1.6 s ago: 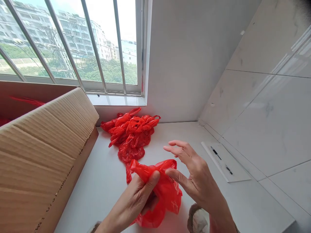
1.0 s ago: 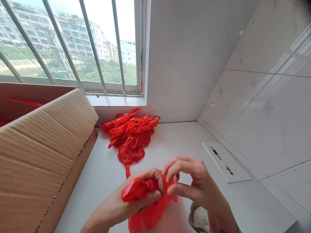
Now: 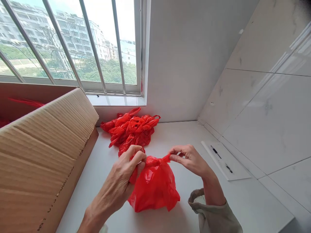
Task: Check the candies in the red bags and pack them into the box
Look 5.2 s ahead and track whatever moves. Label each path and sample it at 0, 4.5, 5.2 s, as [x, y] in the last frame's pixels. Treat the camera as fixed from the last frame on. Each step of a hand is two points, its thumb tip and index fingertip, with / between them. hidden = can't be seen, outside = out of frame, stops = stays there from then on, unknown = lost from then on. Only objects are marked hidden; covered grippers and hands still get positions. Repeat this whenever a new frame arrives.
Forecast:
red plastic bag: [127, 149] [142, 178] [148, 153]
left hand: [142, 162]/[144, 169] [124, 184]/[121, 187] [130, 159]/[138, 152]
right hand: [170, 156]/[168, 162] [150, 172]/[150, 168] [155, 159]/[152, 155]

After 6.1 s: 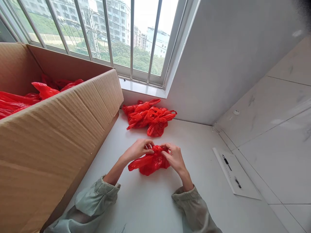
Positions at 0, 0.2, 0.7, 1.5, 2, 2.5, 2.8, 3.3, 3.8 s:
red plastic bag: [152, 161] [155, 150] [161, 157] [159, 154] [160, 156] [160, 150] [160, 148] [165, 140] [172, 146]
left hand: [155, 151]/[155, 150] [149, 140]/[148, 142] [155, 151]/[164, 146] [138, 133]/[144, 128] [150, 144]/[158, 147] unknown
right hand: [163, 151]/[159, 149] [176, 148]/[175, 149] [171, 156]/[168, 147] [193, 154]/[192, 155] [173, 147]/[164, 142] [179, 131]/[177, 135] [189, 134]/[185, 131] [165, 155]/[162, 146] [158, 195]/[157, 194]

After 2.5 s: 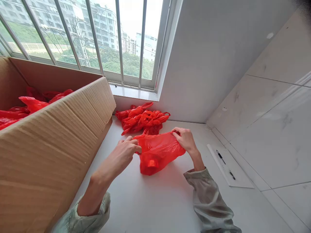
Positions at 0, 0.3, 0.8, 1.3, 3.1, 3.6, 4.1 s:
red plastic bag: [156, 153] [156, 151] [160, 142] [167, 148] [153, 159] stops
right hand: [173, 132]/[171, 136] [183, 134]/[179, 132] [161, 158]/[158, 149] [157, 198]/[156, 196] [173, 165]/[172, 162] [167, 160]/[165, 161] [162, 156]/[158, 153]

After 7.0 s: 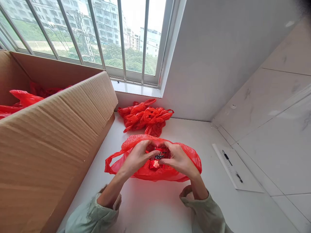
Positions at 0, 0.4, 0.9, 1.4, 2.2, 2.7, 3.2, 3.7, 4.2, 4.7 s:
red candy packet with black lettering: [158, 155] [159, 153] [160, 153] [160, 151] [160, 147] [160, 151] [160, 149] [157, 148] [158, 156] [159, 159]
left hand: [161, 150]/[159, 152] [160, 149]/[157, 152] [162, 149]/[159, 153] [160, 147]/[158, 152] [161, 154]/[157, 153] [159, 158]/[156, 157] unknown

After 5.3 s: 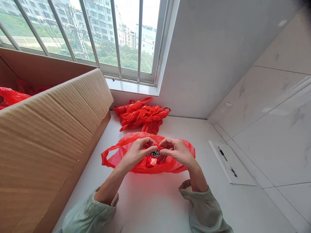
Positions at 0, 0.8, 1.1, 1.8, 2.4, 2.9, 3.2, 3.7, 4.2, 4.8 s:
red candy packet with black lettering: [156, 153] [148, 152] hidden hidden hidden hidden hidden hidden hidden hidden
red candy with white label: hidden hidden hidden [158, 154] [160, 148] [159, 146] [159, 146] [160, 146] [158, 148] [157, 146]
left hand: [159, 145]/[156, 150] [150, 147]/[146, 151] unknown
right hand: [160, 151]/[159, 151] [162, 150]/[161, 153] [161, 152]/[159, 154] [159, 148]/[165, 157] [157, 151]/[158, 153] [157, 152]/[158, 144] [161, 154]/[159, 147] [164, 152]/[162, 147] [166, 149]/[160, 146] [166, 148]/[171, 153]

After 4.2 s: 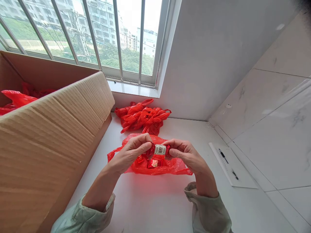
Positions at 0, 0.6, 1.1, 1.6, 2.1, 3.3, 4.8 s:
left hand: [153, 143]/[149, 151] [153, 140]/[147, 148] [153, 138]/[150, 146] [152, 145]/[149, 148] [155, 148]/[147, 150] [154, 141]/[145, 150] [144, 154]/[140, 162]
right hand: [168, 151]/[161, 147] [168, 150]/[172, 155] [169, 149]/[173, 153] [170, 150]/[175, 154] [167, 154]/[170, 162] [165, 161]/[170, 170] [165, 153]/[169, 164]

